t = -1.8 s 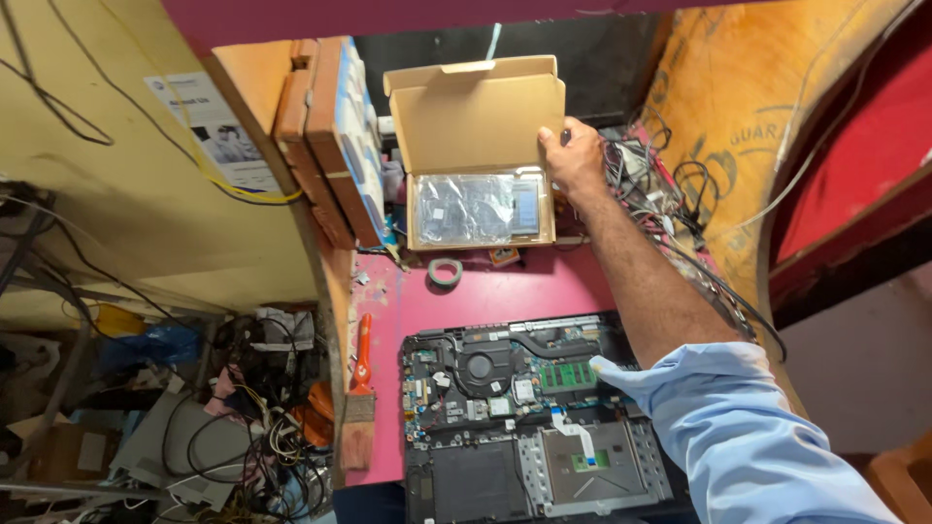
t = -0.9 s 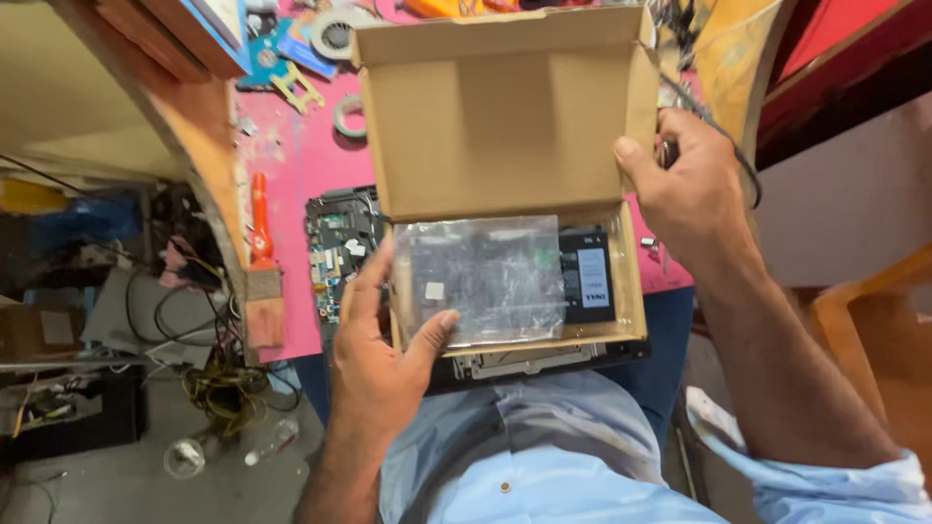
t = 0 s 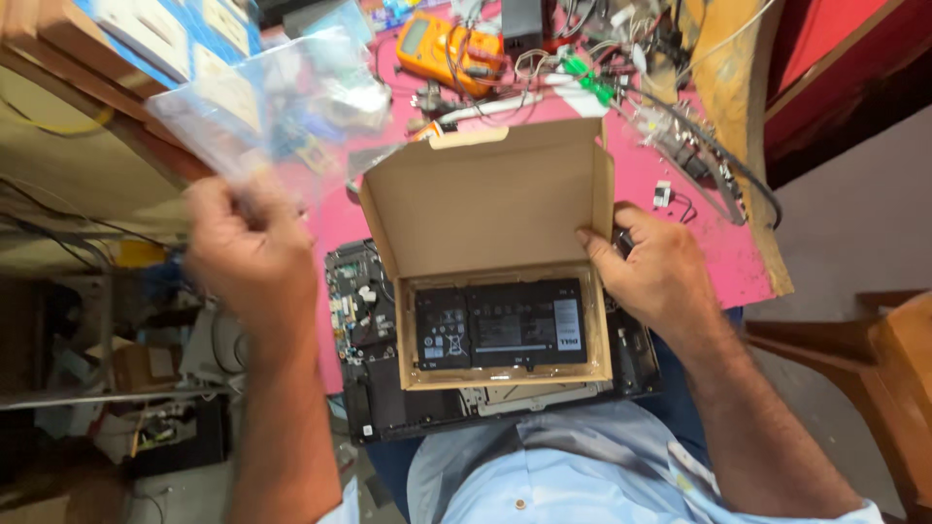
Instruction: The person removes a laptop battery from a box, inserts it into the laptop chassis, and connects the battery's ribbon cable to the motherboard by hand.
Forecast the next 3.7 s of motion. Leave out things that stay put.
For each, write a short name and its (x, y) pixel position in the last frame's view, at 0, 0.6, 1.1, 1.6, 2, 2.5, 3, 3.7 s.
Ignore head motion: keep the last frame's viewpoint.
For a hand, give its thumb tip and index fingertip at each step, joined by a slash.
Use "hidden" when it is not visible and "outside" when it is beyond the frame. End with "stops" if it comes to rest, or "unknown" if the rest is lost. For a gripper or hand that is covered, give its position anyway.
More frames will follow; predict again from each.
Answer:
brown cardboard box: (492, 262) (484, 272) (503, 259) (510, 253) (453, 188) (438, 74) (434, 24) (434, 24)
clear plastic bag: (269, 109) (385, 96) (385, 96) (385, 96) hidden hidden hidden hidden
black Dell laptop battery: (499, 323) (492, 328) (476, 328) (460, 354) (881, 357) outside (713, 379) (486, 333)
black-handled screwdriver: (623, 240) hidden hidden hidden outside outside (829, 367) (521, 293)
left hand: (261, 176)/(261, 205) (343, 235)/(362, 198) (420, 239)/(415, 240) (422, 241)/(415, 241) (364, 165)/(360, 160) (365, 31)/(354, 35) unknown
right hand: (584, 235)/(590, 218) (536, 332)/(547, 286) (494, 369)/(491, 285) (496, 358)/(505, 328) (870, 379)/(879, 364) outside (761, 377)/(763, 347) (498, 323)/(498, 295)

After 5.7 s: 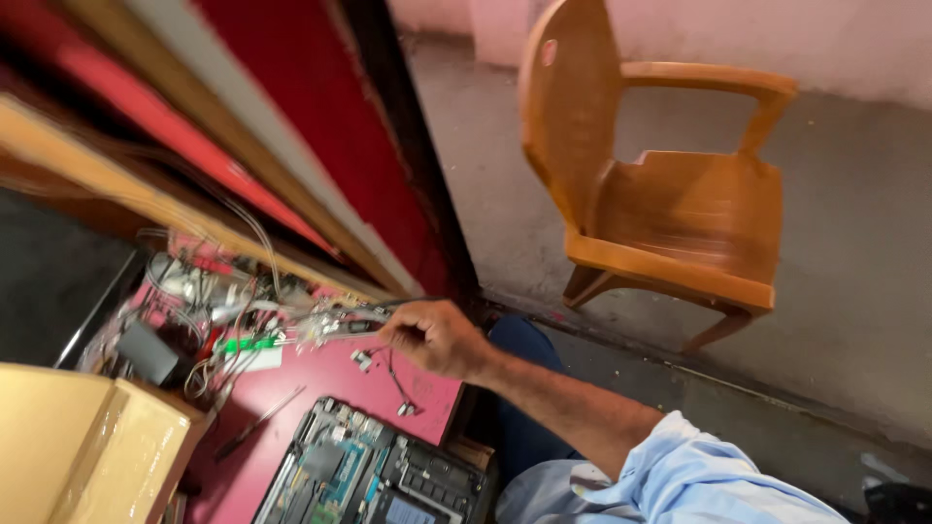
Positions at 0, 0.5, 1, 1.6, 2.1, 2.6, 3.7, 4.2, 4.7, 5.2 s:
black battery cable with white connectors: (392, 376) (392, 376) (392, 376) (392, 376) (407, 356) (409, 364) (415, 354) (427, 321) (473, 312) (488, 299)
right hand: (385, 339)/(386, 336) (381, 348)/(389, 349) (408, 344)/(402, 340) (399, 350)/(402, 349) (389, 340)/(391, 335) (387, 340)/(391, 338) (399, 323)/(401, 324) (424, 297)/(434, 302) (450, 285)/(448, 302) (472, 270)/(466, 283)

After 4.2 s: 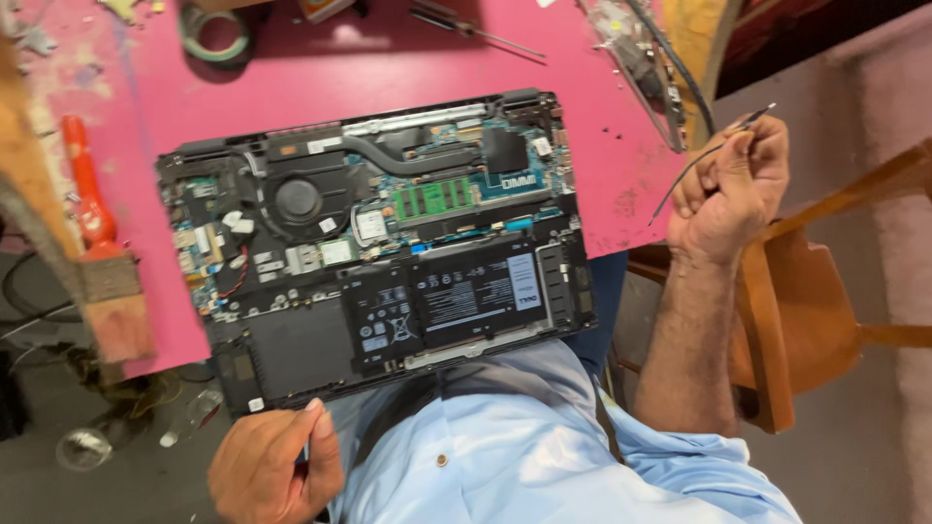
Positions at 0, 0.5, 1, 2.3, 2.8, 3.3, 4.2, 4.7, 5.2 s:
black battery cable with white connectors: (702, 154) (765, 203) (771, 208) (456, 327) (455, 328) (444, 391) (436, 345) (445, 338) (421, 319)
left hand: (323, 403)/(314, 402) (321, 402)/(310, 398) (322, 399)/(313, 397) (332, 419)/(319, 414) (344, 418)/(330, 411) (453, 452)/(461, 422) (447, 355)/(436, 340) (454, 399)/(435, 362) (442, 377)/(417, 345)
right hand: (744, 134)/(734, 149) (788, 159)/(756, 168) (799, 170)/(778, 173) (456, 287)/(458, 279) (454, 286)/(457, 275) (451, 348)/(461, 331) (448, 320)/(440, 290) (458, 299)/(446, 277) (428, 278)/(419, 251)

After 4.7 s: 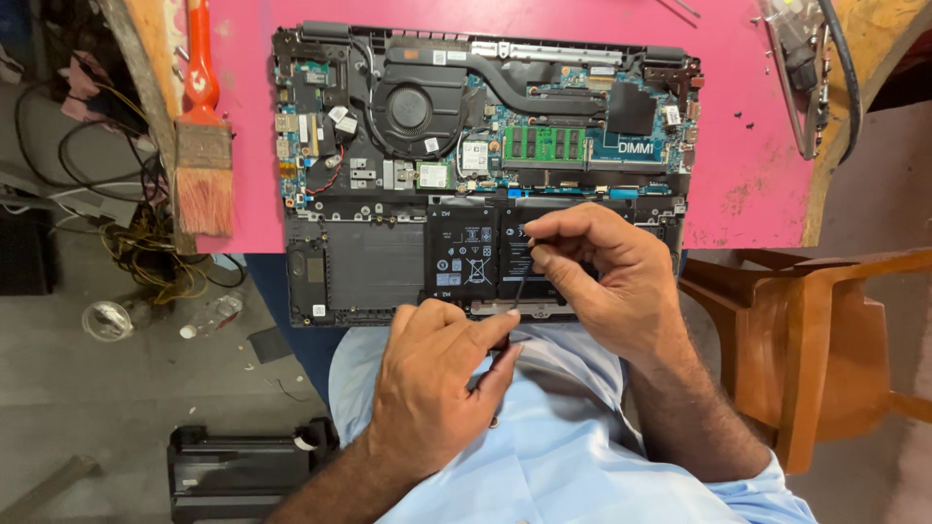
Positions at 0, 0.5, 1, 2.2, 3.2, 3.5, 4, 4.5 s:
black battery cable with white connectors: (518, 294) (498, 268) (492, 256) (494, 248) (498, 256) (498, 265) stops
left hand: (517, 357)/(510, 314) (507, 333)/(492, 293) (503, 309)/(486, 274) (494, 317)/(492, 265) (502, 300)/(498, 279) (497, 310)/(494, 290) (497, 311)/(494, 294) (496, 318)/(497, 286)
right hand: (540, 257)/(535, 231) (516, 228)/(518, 196) (507, 202)/(507, 168) (499, 208)/(504, 174) (503, 227)/(506, 218) (507, 232)/(509, 218) (505, 253)/(509, 221) (504, 253)/(509, 214)

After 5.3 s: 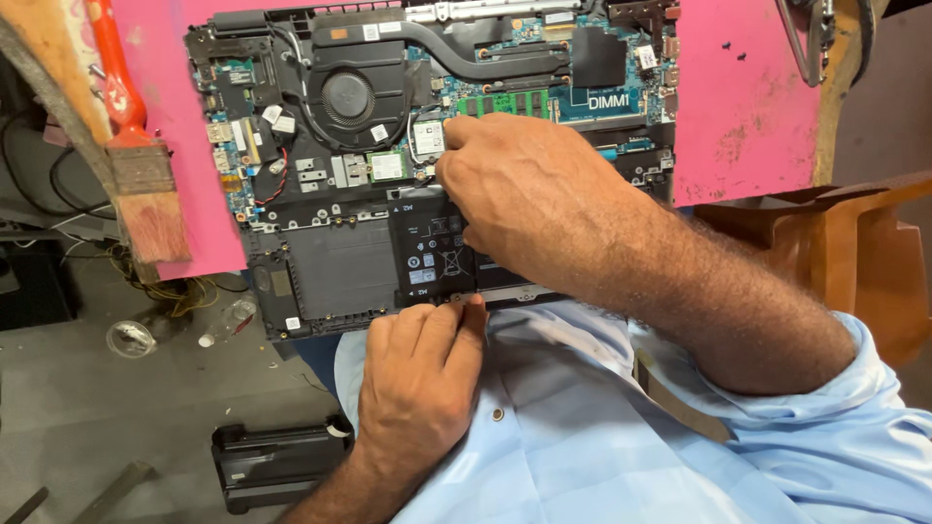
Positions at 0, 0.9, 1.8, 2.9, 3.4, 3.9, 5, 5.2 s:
black battery cable with white connectors: (475, 269) (473, 273) (456, 274) (479, 264) (482, 264) (482, 264) stops
left hand: (476, 328)/(473, 300) (422, 345)/(405, 302) (439, 272)/(433, 238) (474, 208)/(470, 185) (477, 200)/(480, 192) (447, 199)/(474, 131) (456, 210)/(473, 154) (465, 219)/(477, 171)
right hand: (472, 232)/(480, 194) (472, 241)/(482, 201) (758, 158)/(779, 158) (706, 161)/(713, 162) (702, 164)/(711, 163) stops

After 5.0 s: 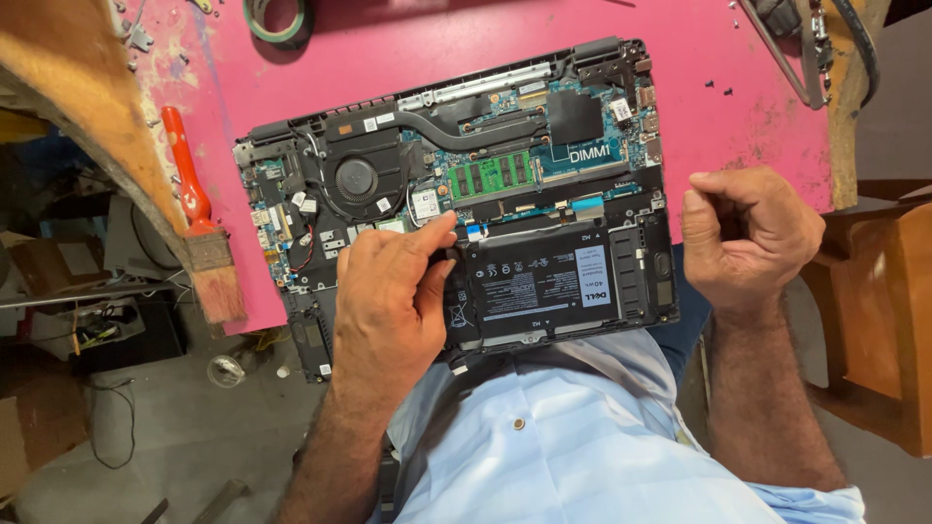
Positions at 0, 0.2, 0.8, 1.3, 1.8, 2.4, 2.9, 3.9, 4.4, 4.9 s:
left hand: (446, 265)/(449, 219) (455, 272)/(456, 233) (458, 271)/(454, 249) (451, 278)/(456, 261) (440, 291)/(444, 260) (439, 289)/(440, 257) (441, 279)/(445, 251) (444, 297)/(444, 260) stops
right hand: (694, 189)/(702, 193) (695, 191)/(702, 193) (694, 189)/(701, 191) (692, 187)/(701, 184) (465, 272)/(450, 243) (474, 268)/(467, 243) (477, 268)/(462, 250) (482, 266)/(460, 247) (482, 264)/(463, 248) (478, 259)/(459, 247)

